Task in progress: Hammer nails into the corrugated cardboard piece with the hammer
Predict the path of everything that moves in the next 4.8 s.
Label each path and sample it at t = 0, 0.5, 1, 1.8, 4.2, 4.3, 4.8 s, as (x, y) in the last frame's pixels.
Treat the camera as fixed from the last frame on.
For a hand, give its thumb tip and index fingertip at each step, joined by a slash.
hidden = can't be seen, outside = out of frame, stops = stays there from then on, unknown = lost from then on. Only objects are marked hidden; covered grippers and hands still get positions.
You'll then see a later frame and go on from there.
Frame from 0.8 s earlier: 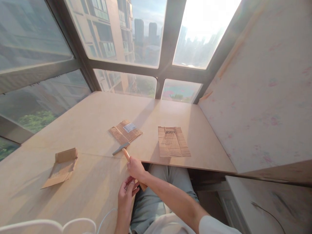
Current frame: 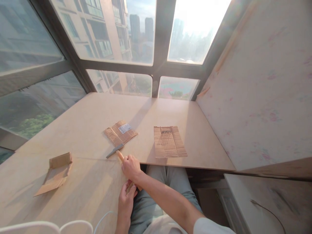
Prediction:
wooden-handled hammer: (124, 162) (126, 164) (126, 164) (126, 164) (185, 150) (187, 150) (196, 148)
perforated corrugated cardboard piece: (169, 141) (169, 141) (169, 141) (193, 142) (217, 140) stops
bunch of dark nails: (166, 132) (166, 132) (166, 131) (190, 132) (212, 131) stops
left hand: (135, 183)/(131, 180) (144, 152)/(146, 150) (151, 134)/(160, 134) (175, 134)/(181, 136) (163, 176)/(159, 184) (163, 176)/(159, 184) (170, 175)/(166, 183)
right hand: (123, 163)/(124, 161) (169, 167)/(166, 170) (189, 139)/(179, 140) (211, 140)/(200, 141) (185, 156)/(182, 152) (188, 155)/(186, 151) (196, 152)/(193, 149)

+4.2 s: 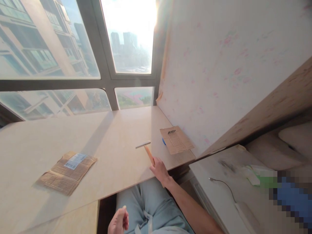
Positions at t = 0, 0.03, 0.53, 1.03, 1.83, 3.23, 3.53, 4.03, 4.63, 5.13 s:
wooden-handled hammer: (153, 159) (155, 158) (163, 153) (164, 153) stops
left hand: (129, 205)/(128, 216) (129, 205)/(128, 216) (138, 199)/(137, 210) (142, 198)/(142, 208) (146, 200)/(145, 208) (149, 194)/(148, 202) (157, 166)/(157, 169) (168, 139)/(163, 140) (167, 139)/(167, 139) (166, 137)/(165, 135)
right hand: (154, 166)/(151, 163) (157, 164)/(153, 161) (163, 157)/(161, 155) (165, 157)/(163, 155) (147, 197)/(146, 199) (152, 193)/(148, 195) (184, 172)/(182, 176) (182, 138)/(181, 134) (179, 136)/(179, 136) (178, 134)/(178, 134)

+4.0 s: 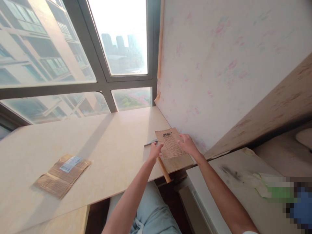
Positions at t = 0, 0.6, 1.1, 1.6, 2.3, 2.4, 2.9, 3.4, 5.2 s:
perforated corrugated cardboard piece: (171, 143) (171, 142) (168, 140) (131, 160) (121, 169) (116, 172) (62, 223) (60, 231) (65, 228)
bunch of dark nails: (167, 135) (167, 134) (164, 131) (125, 151) (115, 159) (108, 161) (48, 214) hidden outside
left hand: (163, 143)/(158, 143) (162, 142)/(162, 142) (160, 141)/(159, 138) (118, 162)/(120, 160) (106, 173)/(109, 169) (99, 177)/(103, 172) outside outside outside/(54, 226)
right hand: (178, 141)/(177, 137) (176, 139)/(175, 139) (173, 137)/(173, 137) (137, 155)/(136, 154) (128, 159)/(129, 155) (120, 162)/(122, 156) (80, 199)/(77, 194) outside/(40, 230) outside

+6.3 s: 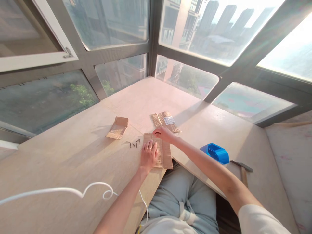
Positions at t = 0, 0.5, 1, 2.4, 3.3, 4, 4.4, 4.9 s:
perforated corrugated cardboard piece: (158, 152) (159, 153) (157, 150) (173, 167) (208, 169) (218, 171) (219, 166) (219, 164)
left hand: (156, 150)/(156, 143) (155, 151)/(156, 147) (154, 148)/(154, 146) (178, 188)/(184, 185) (200, 183)/(191, 174) (211, 177)/(203, 172) (214, 170)/(206, 162) (209, 167)/(202, 160)
right hand: (156, 134)/(153, 136) (141, 138)/(140, 140) (208, 175)/(201, 180) (192, 171)/(185, 165) (234, 181)/(226, 173) (239, 179)/(233, 173) (239, 172)/(234, 166) (236, 161)/(233, 153)

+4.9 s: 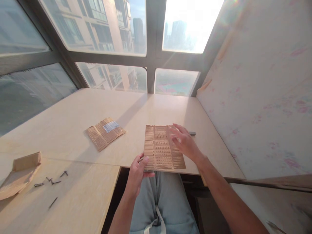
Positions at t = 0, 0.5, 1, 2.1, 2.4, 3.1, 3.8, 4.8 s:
single dark nail: (53, 202) (53, 202) (53, 202) (53, 202) (53, 202) (53, 202) (53, 201) (162, 127)
left hand: (149, 157)/(148, 153) (149, 157)/(149, 154) (147, 157)/(146, 154) (152, 155)/(151, 153) (149, 155)/(149, 154) (70, 186)/(64, 182) (47, 210)/(53, 206) (162, 126)/(164, 126)
right hand: (172, 136)/(168, 129) (160, 138)/(157, 137) (160, 137)/(156, 134) (162, 137)/(159, 131) (163, 137)/(160, 131) (163, 138)/(161, 133) (162, 143)/(161, 130) (162, 147)/(161, 127)

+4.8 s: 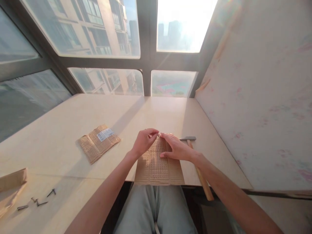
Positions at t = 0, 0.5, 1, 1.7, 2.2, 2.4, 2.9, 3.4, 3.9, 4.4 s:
wooden-handled hammer: (198, 166) (198, 166) (198, 166) (198, 166) (198, 166) (198, 166) (205, 165) (195, 165) (189, 163) (188, 165)
single dark nail: (159, 135) (164, 136) (167, 138) (166, 140) (164, 140) (164, 140) (164, 141) stops
left hand: (159, 134)/(161, 134) (162, 138)/(166, 138) (164, 140)/(168, 138) (164, 140)/(168, 139) (163, 140)/(166, 138) (164, 140)/(165, 139) (163, 140)/(165, 138) (163, 141)/(164, 137) stops
right hand: (160, 157)/(158, 134) (160, 158)/(162, 127) (161, 158)/(162, 126) (161, 157)/(163, 128) (179, 146)/(183, 130) (195, 155)/(199, 149) (198, 156)/(196, 159) (188, 156)/(189, 166) (182, 158)/(186, 167) (181, 158)/(184, 167)

